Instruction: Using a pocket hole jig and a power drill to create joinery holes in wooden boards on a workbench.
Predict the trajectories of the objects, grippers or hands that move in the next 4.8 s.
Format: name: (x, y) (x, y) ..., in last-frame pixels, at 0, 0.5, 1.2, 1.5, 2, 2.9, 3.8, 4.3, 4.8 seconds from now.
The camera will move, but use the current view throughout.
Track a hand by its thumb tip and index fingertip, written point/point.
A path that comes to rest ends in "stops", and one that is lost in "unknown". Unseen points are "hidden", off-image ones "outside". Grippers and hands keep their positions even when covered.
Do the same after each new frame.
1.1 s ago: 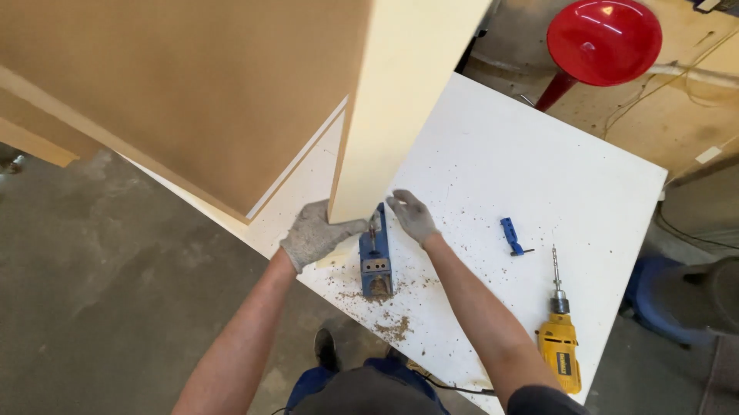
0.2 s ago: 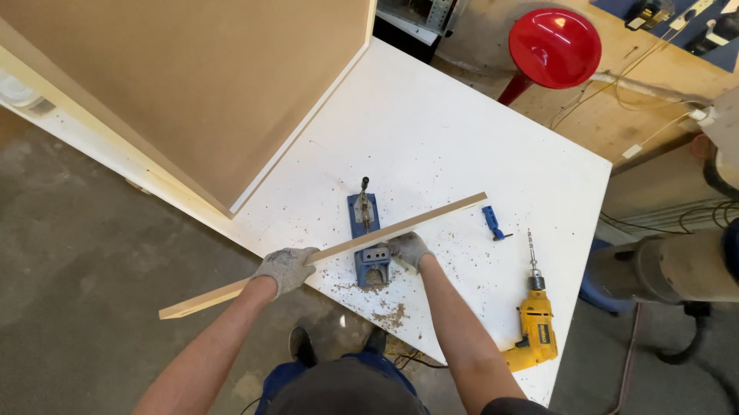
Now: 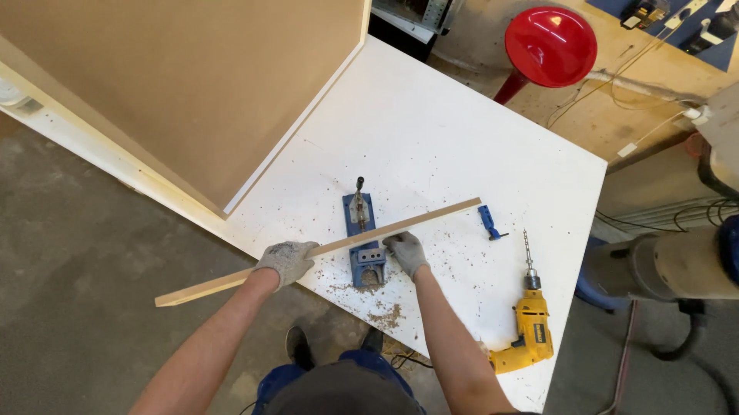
long wooden board: (323, 249) (325, 256) (349, 252) (352, 250) (365, 248) (421, 232) (429, 232) stops
blue pocket hole jig: (364, 239) (363, 239) (364, 232) (362, 231) (363, 234) (347, 236) (347, 239) (349, 239) (351, 230)
left hand: (312, 260)/(316, 244) (320, 263)/(326, 249) (347, 258)/(351, 247) (351, 260)/(353, 249) (263, 284)/(271, 274) (310, 262)/(318, 251) (352, 269)/(349, 246) (353, 266)/(351, 248) (352, 263)/(349, 241)
right hand: (388, 244)/(389, 236) (369, 275)/(389, 260) (356, 270)/(381, 259) (356, 272)/(379, 259) (358, 272)/(379, 262) (339, 278)/(364, 266) (357, 205)/(359, 194) (339, 220)/(334, 215) (539, 354)/(521, 360)

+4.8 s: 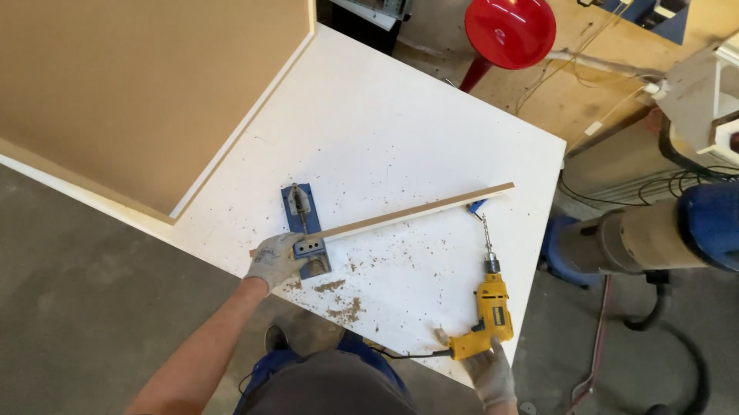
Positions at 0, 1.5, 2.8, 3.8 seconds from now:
long wooden board: (385, 219) (365, 222) stops
yellow power drill: (493, 308) (356, 304) (346, 276) (342, 267)
left hand: (308, 258)/(304, 237) (319, 256)/(315, 234) (322, 258)/(321, 239) (317, 255)/(316, 241)
right hand: (498, 336)/(484, 343) (347, 359)/(360, 361) (346, 316)/(353, 318) (338, 306)/(350, 306)

